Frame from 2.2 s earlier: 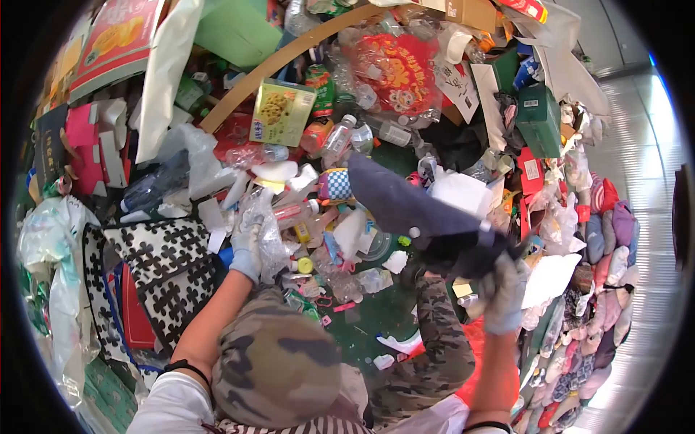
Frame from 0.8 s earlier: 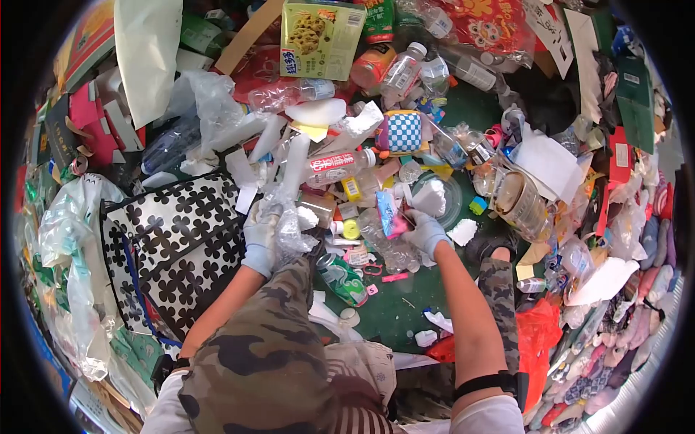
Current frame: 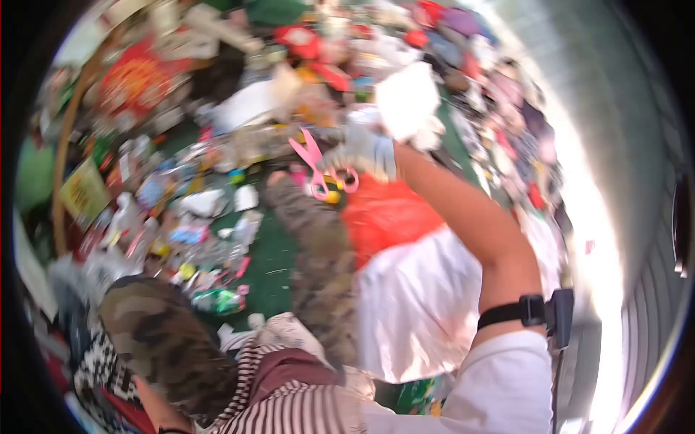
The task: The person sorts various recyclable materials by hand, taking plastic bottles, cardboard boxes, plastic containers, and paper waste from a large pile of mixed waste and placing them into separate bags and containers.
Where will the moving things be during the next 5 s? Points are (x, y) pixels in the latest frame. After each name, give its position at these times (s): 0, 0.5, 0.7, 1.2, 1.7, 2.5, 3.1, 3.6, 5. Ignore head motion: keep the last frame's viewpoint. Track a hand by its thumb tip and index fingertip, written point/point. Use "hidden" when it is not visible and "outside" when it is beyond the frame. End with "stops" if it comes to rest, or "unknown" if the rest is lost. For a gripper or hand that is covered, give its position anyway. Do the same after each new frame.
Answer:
crumpled clear plastic wrap: (109, 259) (56, 190) (156, 135) (197, 162) (429, 156) hidden hidden hidden hidden
white booklet: (248, 105) (248, 105) (248, 105) (248, 105) (248, 105) (248, 105) (222, 113) (143, 197) hidden
left hand: (111, 288)/(103, 287) (50, 180)/(53, 165) (120, 111)/(136, 87) (197, 160)/(212, 151) (182, 171)/(183, 170) (123, 209)/(126, 204) (131, 208)/(137, 209) (136, 197)/(141, 198) unknown
right hand: (324, 167)/(317, 152) (581, 258)/(580, 248) (570, 204)/(571, 188) (215, 196)/(199, 154) (436, 160)/(441, 153) (253, 139)/(248, 134) (227, 107)/(239, 102) (165, 217)/(158, 213) (130, 168)/(130, 163)

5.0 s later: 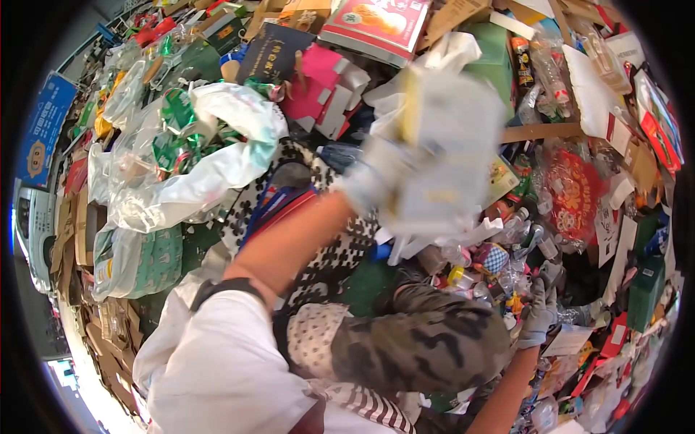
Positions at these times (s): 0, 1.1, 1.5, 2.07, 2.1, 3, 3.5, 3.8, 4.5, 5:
cream-handled metal shears: hidden hidden hidden hidden hidden hidden (517, 287) (512, 289) (512, 267) (487, 263)
left hand: (443, 147)/(435, 123) (302, 226)/(308, 215) (449, 229)/(463, 211) (472, 234)/(488, 219) (473, 233)/(490, 216) (490, 246)/(506, 235) (469, 263)/(471, 262) (462, 270)/(467, 267) (501, 245)/(497, 255) (485, 255)/(488, 265)
right hand: (539, 282)/(540, 274) (411, 340)/(397, 345) (425, 319)/(458, 312) (527, 239)/(549, 235) (525, 236)/(547, 234) (523, 282)/(536, 266) (521, 309)/(535, 293) (511, 299)/(522, 282) (502, 275)/(510, 269) (480, 275)/(489, 263)

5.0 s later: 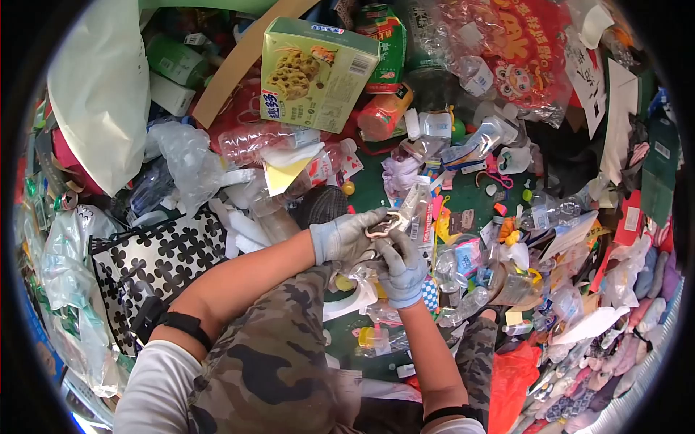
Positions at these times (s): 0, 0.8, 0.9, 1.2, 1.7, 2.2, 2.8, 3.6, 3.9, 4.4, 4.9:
cream-handled metal shears: (389, 225) (356, 217) (347, 213) (315, 211) (315, 213) (316, 207) (318, 212) (391, 329) hidden hidden (68, 376)
red festive decoration in clear wrapper: (513, 52) (513, 52) (513, 52) (513, 52) (513, 52) (513, 52) (493, 50) outside outside hidden (65, 369)
crushed blue and silver can: (480, 141) (468, 151) (467, 152) (490, 201) (481, 237) (480, 229) hidden hidden hidden hidden hidden
left hand: (381, 212)/(395, 221) (360, 229)/(366, 201) (348, 224)/(356, 202) (294, 222)/(330, 196) (315, 215)/(323, 204) (317, 213)/(325, 208) (321, 217)/(332, 195) outside/(526, 368) unknown
right hand: (381, 256)/(382, 242) (473, 160)/(479, 124) (479, 157)/(480, 129) (494, 219)/(490, 206) (496, 230)/(491, 218) (488, 183)/(477, 157) (474, 98)/(490, 100) unknown

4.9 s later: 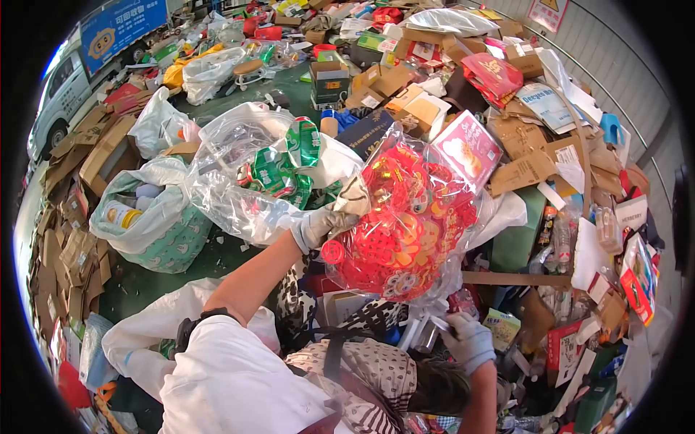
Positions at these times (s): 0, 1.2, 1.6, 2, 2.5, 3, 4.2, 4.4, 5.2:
cream-handled metal shears: (352, 197) (301, 181) (294, 171) (291, 173) (295, 174) hidden hidden hidden hidden
red festive decoration in clear wrapper: (402, 220) (367, 216) (348, 211) (343, 215) (346, 220) (369, 251) (359, 307) (358, 304) (362, 321)
white-handled knife: (445, 328) (376, 332) (400, 343) (388, 340) (387, 340) (404, 345) (398, 349) stops
left hand: (354, 216)/(365, 202) (308, 195)/(321, 193) (293, 187)/(308, 184) (294, 186)/(308, 185) (300, 188)/(303, 190) (346, 209)/(347, 207) (346, 350)/(353, 348) (342, 344)/(349, 343) (376, 326)/(388, 311)
right hand: (448, 330)/(451, 322) (366, 332)/(364, 327) (372, 335)/(368, 332) (370, 338)/(370, 333) (371, 337)/(371, 331) (376, 340)/(372, 333) (382, 344)/(380, 343) stops

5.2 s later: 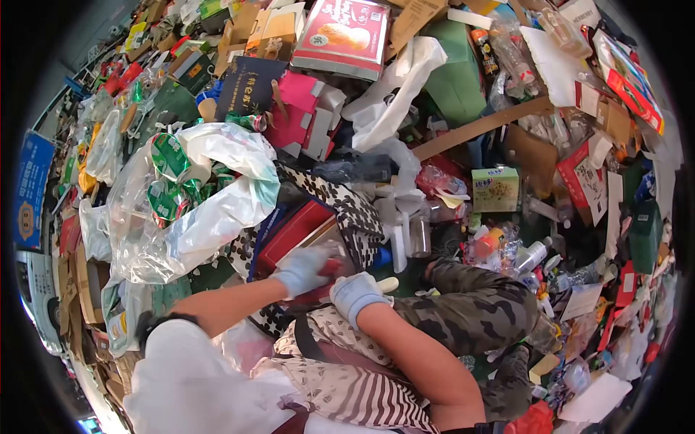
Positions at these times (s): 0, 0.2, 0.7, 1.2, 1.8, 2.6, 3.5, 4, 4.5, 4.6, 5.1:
red festive decoration in clear wrapper: (324, 273) (328, 261) (312, 265) stops
long cardboard strip: (483, 125) (483, 125) (483, 125) (501, 123) (531, 163) hidden hidden hidden hidden hidden hidden
white-handled knife: (375, 288) (380, 286) (461, 242) (481, 234) hidden hidden (553, 313) (579, 324) (569, 308) (567, 301) (571, 288)
blue tote bag: hidden hidden hidden hidden hidden hidden (481, 149) (540, 243) hidden hidden hidden
left hand: (332, 276)/(335, 252) (366, 262)/(372, 256) (321, 253)/(321, 244) (463, 164)/(450, 136) (454, 217)/(459, 209) (83, 336)/(89, 330) (477, 142)/(463, 131) (519, 275)/(521, 276) outside (505, 40)/(507, 45) (500, 153)/(488, 148)
right hand: (345, 297)/(345, 293) (348, 294)/(348, 291) (449, 234)/(448, 224) (462, 229)/(476, 200) (526, 235)/(547, 210) (547, 253)/(537, 247) (561, 287)/(554, 289) (601, 307)/(598, 299) (585, 290)/(582, 281) (582, 285)/(571, 279) (568, 283)/(559, 280)

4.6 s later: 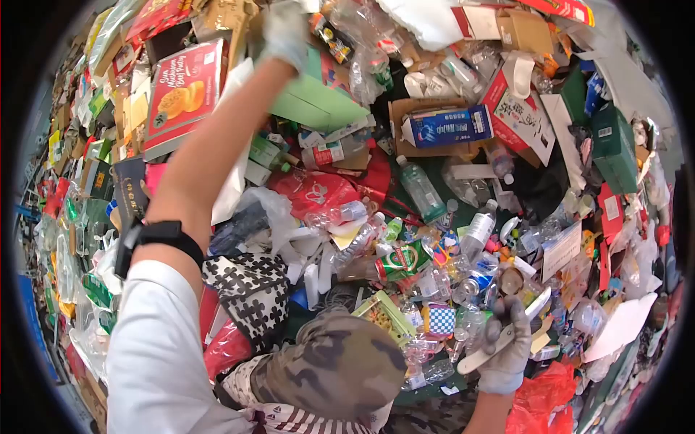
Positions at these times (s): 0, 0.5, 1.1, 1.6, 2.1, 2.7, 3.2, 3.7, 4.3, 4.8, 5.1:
white-handled knife: (502, 336) (511, 307) (488, 333) (417, 341) (434, 351) (450, 366) (517, 347) (507, 349) (457, 348) (458, 346) (455, 322)
flat brown cardboard piece: (418, 132) (423, 126) (403, 135) (41, 316) hidden hidden hidden hidden hidden hidden hidden
red fabric bag: (320, 192) (320, 192) (320, 192) (320, 192) (320, 192) (321, 189) (431, 335) (252, 163) (179, 79) stops
left hand: (305, 13)/(314, 16) (397, 133)/(383, 133) (360, 152)/(358, 147) (62, 343)/(62, 337) (86, 264)/(74, 245) (312, 213)/(315, 203) (407, 323)/(403, 312) (158, 14)/outside (368, 229)/(339, 225) (353, 209)/(342, 192) (343, 194)/(314, 182)
right hand: (524, 307)/(505, 301) (506, 301)/(493, 297) (495, 303)/(481, 302) (412, 298)/(407, 293) (429, 313)/(428, 309) (459, 331)/(448, 327) (556, 310)/(545, 301) (535, 315)/(531, 298) (475, 314)/(462, 312) (469, 319)/(456, 312) (457, 306)/(449, 303)

